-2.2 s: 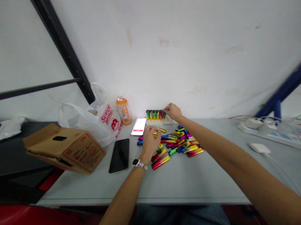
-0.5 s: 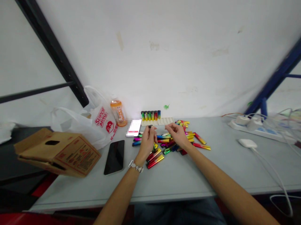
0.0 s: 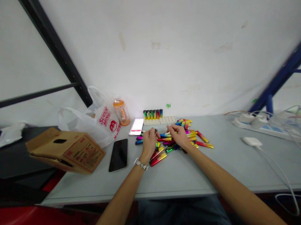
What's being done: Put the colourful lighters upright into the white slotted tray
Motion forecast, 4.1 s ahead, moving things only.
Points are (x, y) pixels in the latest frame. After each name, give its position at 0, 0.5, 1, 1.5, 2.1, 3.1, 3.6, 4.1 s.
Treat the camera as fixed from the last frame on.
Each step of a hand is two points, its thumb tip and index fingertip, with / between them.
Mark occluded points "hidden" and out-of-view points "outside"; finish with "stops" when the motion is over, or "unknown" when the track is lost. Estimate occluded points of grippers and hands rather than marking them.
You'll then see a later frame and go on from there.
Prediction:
dark gold lighter: (155, 132) (154, 131) (155, 132) (158, 130) (162, 113) stops
blue and gold lighter: hidden hidden hidden hidden hidden (164, 132) (160, 125) (153, 129)
left hand: (156, 128)/(159, 137) (149, 123)/(159, 137) (154, 127)/(158, 138) (151, 125)/(161, 132) (151, 126)/(156, 131) (150, 126)/(156, 131) (153, 126)/(157, 128) (158, 125)/(158, 136)
right hand: (167, 126)/(168, 134) (167, 127)/(167, 135) (165, 129)/(165, 132) (161, 130)/(162, 128) (162, 113)/(162, 112) (162, 134)/(162, 132) (159, 129)/(161, 130) (165, 125)/(164, 128)

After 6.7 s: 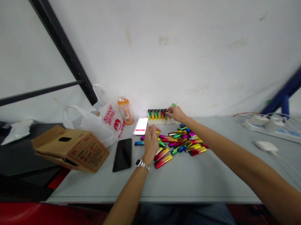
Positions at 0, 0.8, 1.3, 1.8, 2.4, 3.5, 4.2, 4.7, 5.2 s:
green and gold lighter: hidden hidden hidden (178, 131) (181, 128) (183, 133) (182, 134) (173, 133) (165, 118)
right hand: (166, 113)/(166, 113) (167, 114)/(166, 112) (179, 128)/(174, 125) (177, 136)/(176, 133) (181, 119)/(180, 120) (184, 124)/(180, 138) (181, 126)/(179, 138) (172, 132)/(170, 132) (176, 130)/(176, 129)

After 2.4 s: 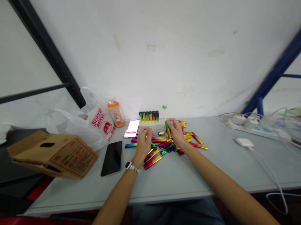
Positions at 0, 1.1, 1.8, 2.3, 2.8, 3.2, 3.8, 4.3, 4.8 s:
green and gold lighter: (168, 129) (169, 134) (168, 135) (161, 134) (153, 120) (154, 116) stops
left hand: (151, 128)/(154, 136) (155, 129)/(157, 138) (155, 130)/(156, 136) (159, 131)/(158, 131) (154, 118)/(154, 117) (154, 115)/(155, 114) (154, 114)/(156, 115) (150, 117)/(155, 115) (152, 132)/(157, 132)
right hand: (167, 121)/(167, 122) (170, 125)/(167, 139) (168, 127)/(166, 139) (159, 133)/(158, 134) (164, 131)/(164, 130) (163, 133)/(163, 136) (165, 131)/(164, 134) (166, 132)/(163, 131) (162, 134)/(163, 132)

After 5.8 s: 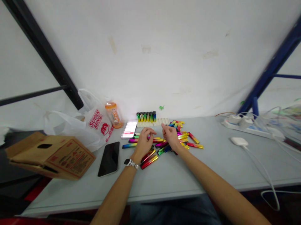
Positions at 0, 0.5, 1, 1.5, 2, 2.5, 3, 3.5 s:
gold metallic lighter: (164, 129) (164, 129) (164, 129) (162, 129) (158, 117) stops
right hand: (162, 124)/(165, 134) (162, 126)/(164, 135) (162, 128)/(164, 135) (160, 126)/(160, 126) (159, 116)/(159, 114) (158, 114)/(157, 113) (159, 113)/(155, 112) (165, 120)/(159, 116)

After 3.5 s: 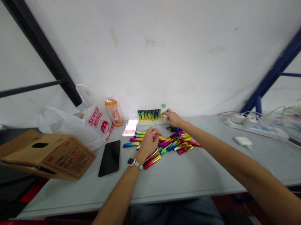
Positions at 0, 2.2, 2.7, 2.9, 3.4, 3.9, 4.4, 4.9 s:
blue and gold lighter: hidden (161, 132) (162, 133) (163, 133) (164, 117) (159, 115) stops
left hand: (158, 135)/(161, 137) (159, 124)/(162, 135) unknown
right hand: (168, 118)/(162, 114) (169, 129)/(168, 125) (168, 131)/(166, 130) (164, 133)/(164, 129) (164, 115)/(165, 113) (159, 112)/(159, 111) (161, 113)/(159, 111) (171, 127)/(172, 124)

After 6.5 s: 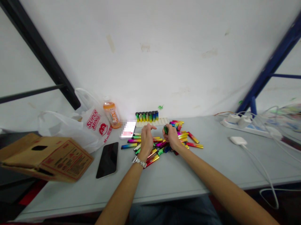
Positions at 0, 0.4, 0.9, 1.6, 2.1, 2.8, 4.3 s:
green and gold lighter: (166, 130) (166, 130) (163, 126) (159, 122) (156, 118) stops
red and gold lighter: hidden hidden hidden hidden hidden (175, 122) (162, 127)
left hand: (148, 124)/(155, 130) (148, 125)/(156, 130) (148, 124)/(156, 130) (148, 124)/(156, 131) (147, 125)/(156, 132) (158, 127)/(163, 134) (152, 122)/(158, 126)

